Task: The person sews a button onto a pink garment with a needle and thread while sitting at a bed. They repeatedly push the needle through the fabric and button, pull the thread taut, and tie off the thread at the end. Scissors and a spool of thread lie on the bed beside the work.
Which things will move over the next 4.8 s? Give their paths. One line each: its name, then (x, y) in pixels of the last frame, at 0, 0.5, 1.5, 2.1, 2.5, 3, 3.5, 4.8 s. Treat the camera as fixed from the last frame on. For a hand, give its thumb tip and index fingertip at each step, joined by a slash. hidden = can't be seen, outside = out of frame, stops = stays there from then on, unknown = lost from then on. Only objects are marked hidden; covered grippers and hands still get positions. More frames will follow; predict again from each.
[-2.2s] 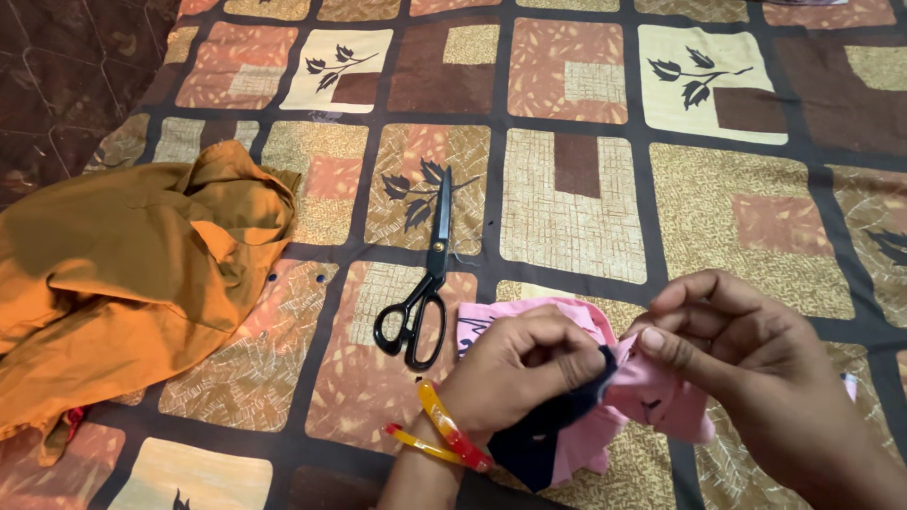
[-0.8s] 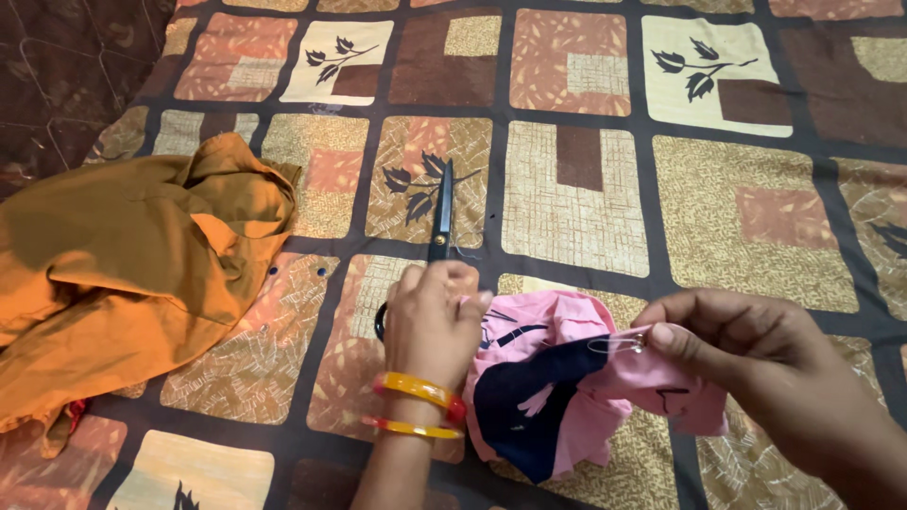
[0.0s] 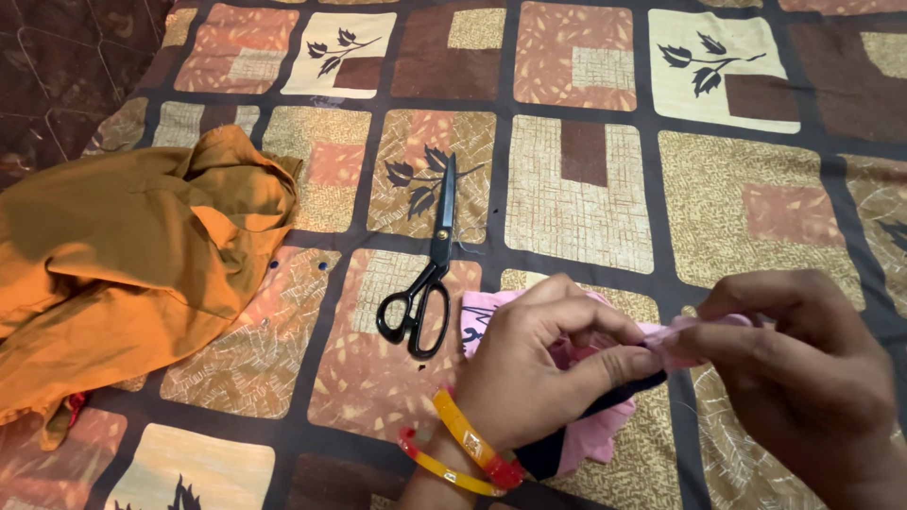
pink and navy garment: (595, 397) (595, 377) (599, 380) (595, 381) (595, 383) (597, 385) (608, 388) (606, 387)
sewing needle with thread: hidden (597, 303) (541, 286) (518, 275) hidden hidden hidden hidden
left hand: (650, 365)/(640, 336) (592, 317)/(599, 317) (566, 293)/(558, 317) (540, 281)/(517, 287) (535, 299)/(531, 292) (550, 300)/(536, 296) (575, 316)/(600, 304) (613, 344)/(626, 328)
right hand: (704, 336)/(684, 335) (689, 325)/(671, 314) (674, 343)/(657, 334) (655, 355)/(635, 356) (627, 381)/(620, 379) (648, 359)/(636, 345) (667, 363)/(656, 336) (680, 350)/(672, 332)

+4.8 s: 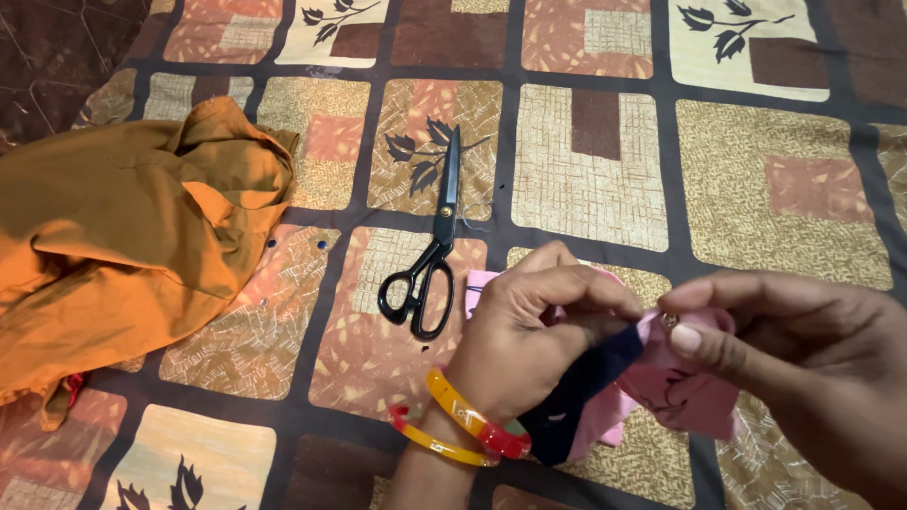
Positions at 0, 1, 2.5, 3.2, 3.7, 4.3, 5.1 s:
pink and navy garment: (616, 371) (622, 370) (624, 361) (624, 367) (611, 358) (623, 366) (591, 346)
left hand: (625, 326)/(639, 309) (621, 320)/(653, 286) (610, 292)/(611, 284) (615, 311)/(627, 300) (612, 286)/(612, 290) (617, 291)/(619, 277) (648, 328)/(636, 307)
right hand: (694, 332)/(686, 313) (717, 313)/(689, 286) (690, 323)/(676, 295) (663, 336)/(655, 311) (681, 319)/(671, 291) (665, 318)/(656, 290) (642, 352)/(667, 310)

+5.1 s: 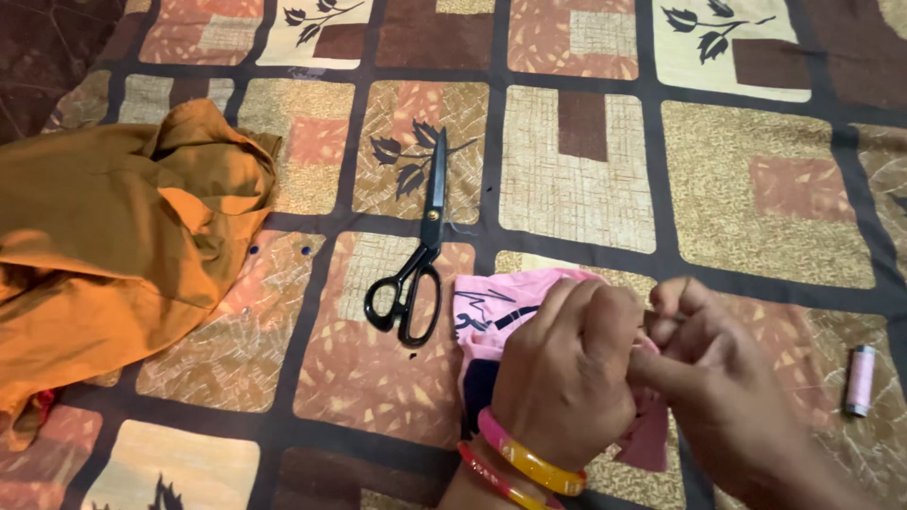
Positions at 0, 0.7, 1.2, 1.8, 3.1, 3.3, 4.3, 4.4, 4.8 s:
pink and navy garment: (581, 354) (588, 352) (589, 358) (598, 356) (619, 363) (605, 363) (597, 363) (593, 369) (615, 371)
sewing needle with thread: hidden hidden hidden (456, 234) (622, 331) (601, 317) (531, 320) (525, 320) (534, 316)
left hand: (638, 338)/(626, 317) (636, 319)/(635, 309) (627, 304)/(625, 306) (481, 230)/(453, 216) (606, 309)/(613, 279) (581, 287)/(584, 271) (528, 272)/(522, 264) (500, 277)/(495, 270) (601, 299)/(605, 269)
right hand: (633, 360)/(656, 317) (653, 324)/(671, 306) (638, 334)/(619, 321) (702, 285)/(685, 267) (658, 323)/(639, 284) (665, 316)/(652, 280) (674, 302)/(665, 275) (676, 314)/(664, 281) (669, 318)/(656, 277)

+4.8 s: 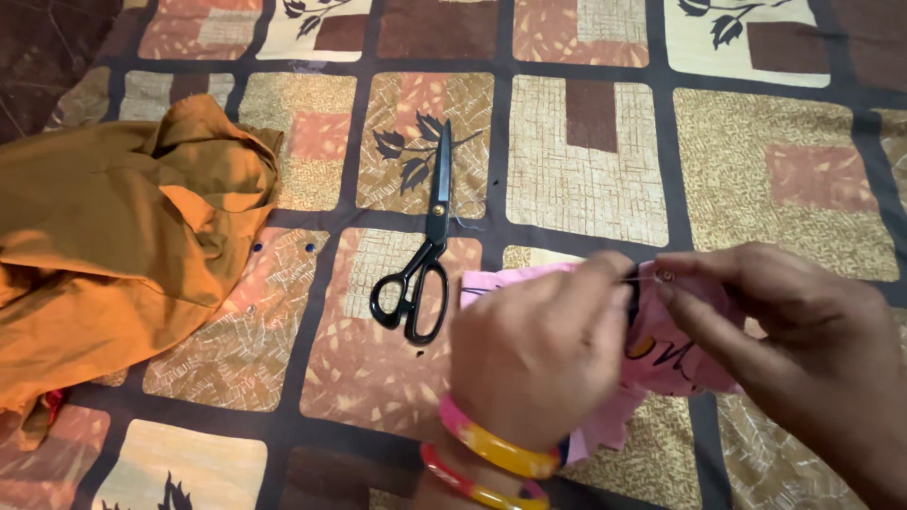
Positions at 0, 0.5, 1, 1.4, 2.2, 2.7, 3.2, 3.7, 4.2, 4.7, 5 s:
pink and navy garment: (624, 361) (608, 352) (630, 357) (615, 358) (615, 373) (600, 376) (597, 385) (600, 373) (605, 355) (620, 351) (620, 347)
sewing needle with thread: (541, 307) (553, 301) (637, 324) (621, 314) (588, 294) (593, 318) (618, 281) (579, 269) (537, 256) (632, 298) (634, 295)
left hand: (609, 289)/(612, 258) (527, 263)/(522, 253) (611, 300)/(625, 272) (628, 299)/(613, 270) (625, 291)/(619, 306) (638, 298)/(619, 315) (626, 319)/(614, 319) (627, 290)/(617, 288) (525, 266)/(549, 238) (617, 312)/(617, 322) (622, 315)/(621, 327)
right hand: (678, 306)/(666, 265) (682, 303)/(669, 262) (671, 312)/(655, 269) (674, 301)/(664, 265) (654, 326)/(642, 293) (618, 326)/(622, 321) (634, 386)/(618, 355) (624, 335)/(615, 326) (672, 304)/(645, 285) (673, 293)/(667, 254) (671, 289)/(671, 251)

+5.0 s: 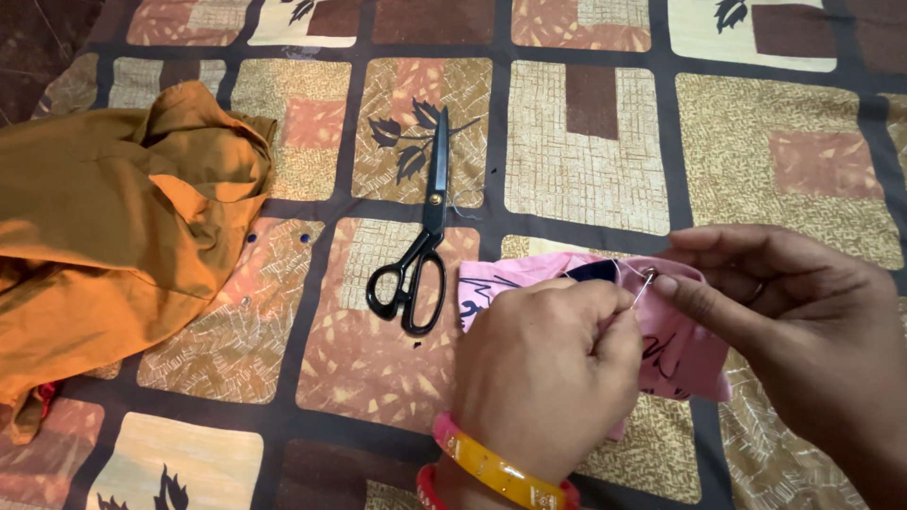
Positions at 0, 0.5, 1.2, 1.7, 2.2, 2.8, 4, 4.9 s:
pink and navy garment: (624, 343) (619, 332) (600, 355) (596, 355) (594, 353) (586, 350) (586, 370) (569, 351)
sewing needle with thread: (642, 290) (636, 292) hidden hidden (549, 263) (489, 256) hidden hidden
left hand: (629, 312)/(627, 323) (629, 305)/(631, 304) (600, 272)/(597, 269) (572, 253)/(583, 271) (580, 243)/(566, 255) (495, 252)/(485, 250) (639, 331)/(640, 306) (468, 236)/(423, 193)
right hand: (679, 282)/(678, 243) (675, 301)/(687, 302) (673, 321)/(684, 313) (661, 335)/(680, 330) (667, 318)/(672, 290) (692, 294)/(695, 279) (680, 335)/(699, 335) (716, 321)/(717, 320)

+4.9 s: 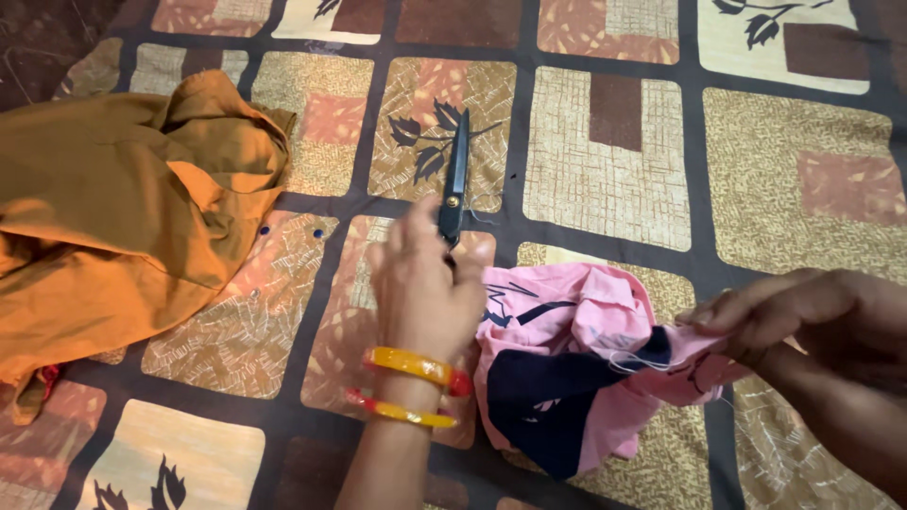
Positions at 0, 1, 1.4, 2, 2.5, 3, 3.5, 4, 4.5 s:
pink and navy garment: (588, 361) (607, 359) (613, 362) (618, 369) (619, 368) (619, 369) (595, 350) (587, 344) (588, 345)
sewing needle with thread: hidden (528, 257) (550, 268) (590, 288) (628, 307) hidden hidden hidden hidden
left hand: (490, 238)/(446, 192) (528, 255)/(511, 252) (490, 260)/(469, 263) (640, 323)/(660, 332) (623, 297)/(627, 306) (654, 273)/(582, 324) (649, 311)/(625, 339) (651, 325)/(626, 357) (638, 318)/(621, 339)
right hand: (745, 339)/(748, 338) (722, 307)/(728, 275) (724, 314)/(730, 284) (713, 322)/(719, 295) (704, 319)/(711, 295) (681, 341)/(689, 312) (666, 348)/(708, 348) (680, 354)/(710, 345) (672, 345)/(698, 324)

